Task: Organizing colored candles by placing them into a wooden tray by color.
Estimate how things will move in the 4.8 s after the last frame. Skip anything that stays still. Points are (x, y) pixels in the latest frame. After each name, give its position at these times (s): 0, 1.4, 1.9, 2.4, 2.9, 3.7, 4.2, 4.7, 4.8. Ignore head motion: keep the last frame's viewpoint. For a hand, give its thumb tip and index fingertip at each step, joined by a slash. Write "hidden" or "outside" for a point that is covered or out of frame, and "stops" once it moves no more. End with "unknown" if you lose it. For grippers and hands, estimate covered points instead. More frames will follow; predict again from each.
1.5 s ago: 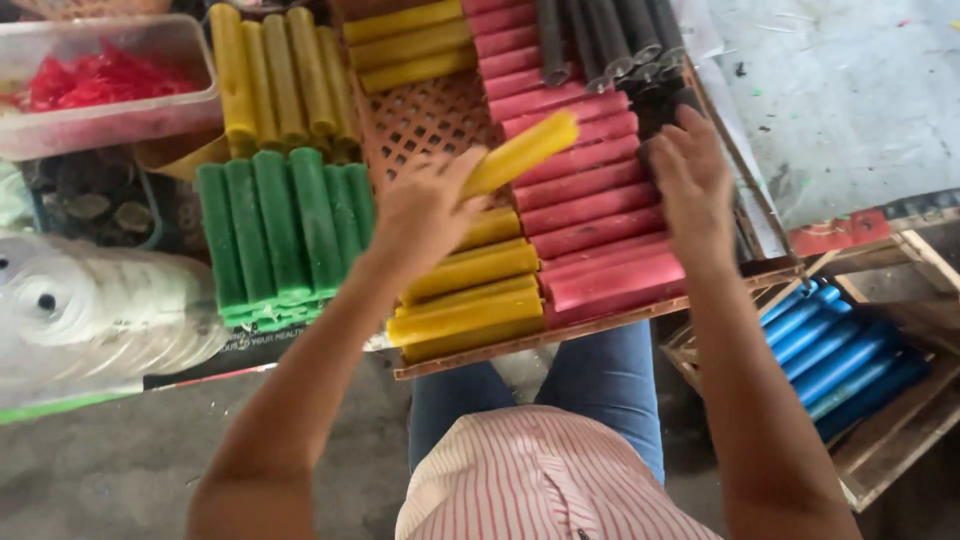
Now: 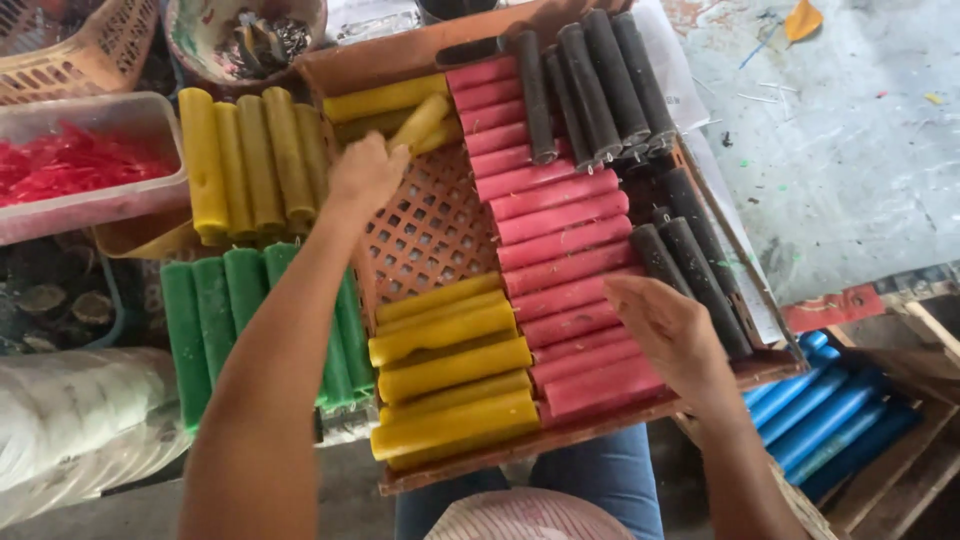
dark yellow candle: (411, 132) (459, 351) (434, 359) (441, 349) stops
yellow candle: (435, 138) (435, 138) (435, 138) (435, 138) (409, 158) (533, 322) (641, 297) (453, 293) (437, 305)
left hand: (409, 156)/(389, 154) (433, 368)/(431, 336) (429, 272)/(421, 272) (435, 284)/(431, 288) (386, 171)/(381, 165) (495, 334)/(518, 320) (580, 390)/(587, 322) (417, 323)/(421, 286) (392, 326)/(399, 296)
right hand: (616, 305)/(603, 276) (578, 305)/(569, 288) (448, 366)/(437, 328) (459, 351)/(452, 319) (474, 375)/(463, 339) (585, 244)/(567, 222) (770, 200)/(734, 222) (518, 261)/(518, 233) (493, 282)/(488, 257)

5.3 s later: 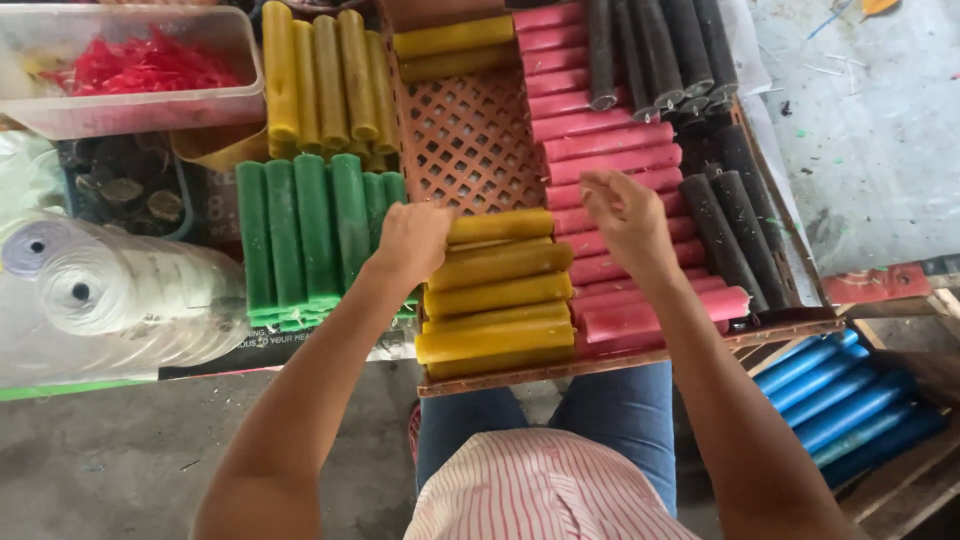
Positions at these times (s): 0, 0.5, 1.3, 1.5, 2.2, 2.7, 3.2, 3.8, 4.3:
bright yellow candle: (453, 37) (453, 37) (453, 37) (453, 37) (477, 56) (551, 180) (486, 233) stops
dark yellow candle: (458, 63) (458, 63) (458, 63) (458, 63) (458, 63) (458, 63) (458, 63) (469, 82) (470, 112)
left hand: (437, 243)/(437, 237) (458, 243)/(442, 245) (463, 224)/(471, 214) (459, 112)/(465, 103) (478, 79)/(458, 76) (528, 172)/(522, 196) (481, 240)/(479, 220) (456, 122)/(448, 64) (454, 115)/(451, 130)
right hand: (581, 199)/(577, 179) (569, 216)/(564, 198) (577, 223)/(569, 206) (572, 229)/(561, 210) (582, 219)/(564, 201) (635, 129)/(628, 96) (694, 190)/(673, 181) (657, 227)/(649, 204) (614, 215)/(604, 205)

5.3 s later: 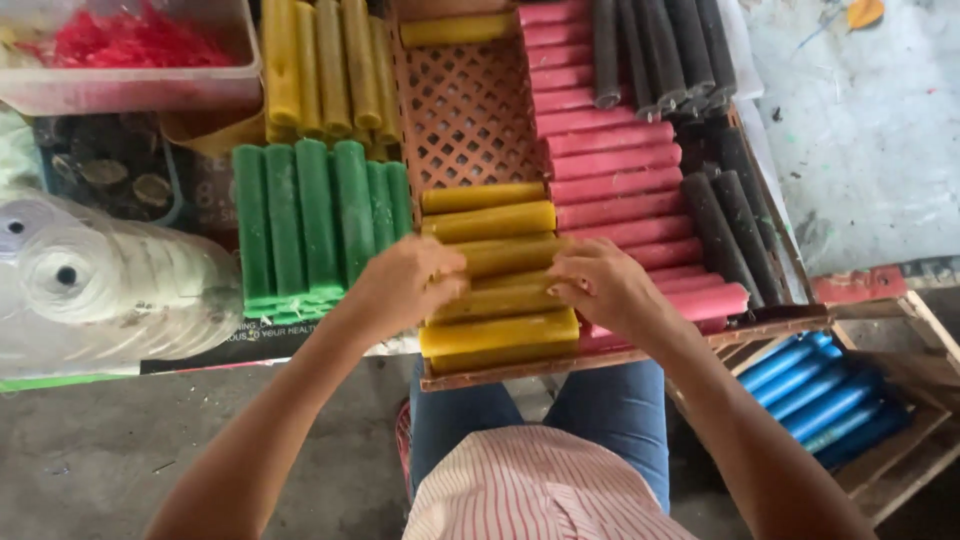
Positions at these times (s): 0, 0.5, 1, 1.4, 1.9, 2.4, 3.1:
yellow candle: (459, 30) (459, 30) (459, 30) (462, 26) (458, 54) (516, 226) (505, 271)
left hand: (459, 282)/(458, 268) (489, 206)/(482, 192) (507, 135)/(484, 154) (446, 51)/(443, 17) (462, 62)/(448, 72) (511, 194)/(525, 226) (495, 265)/(486, 246)
right hand: (555, 281)/(546, 268) (596, 271)/(581, 256) (601, 261)/(589, 254) (612, 264)/(599, 255) (617, 245)/(601, 245) (566, 151)/(556, 128) (553, 265)/(547, 246)

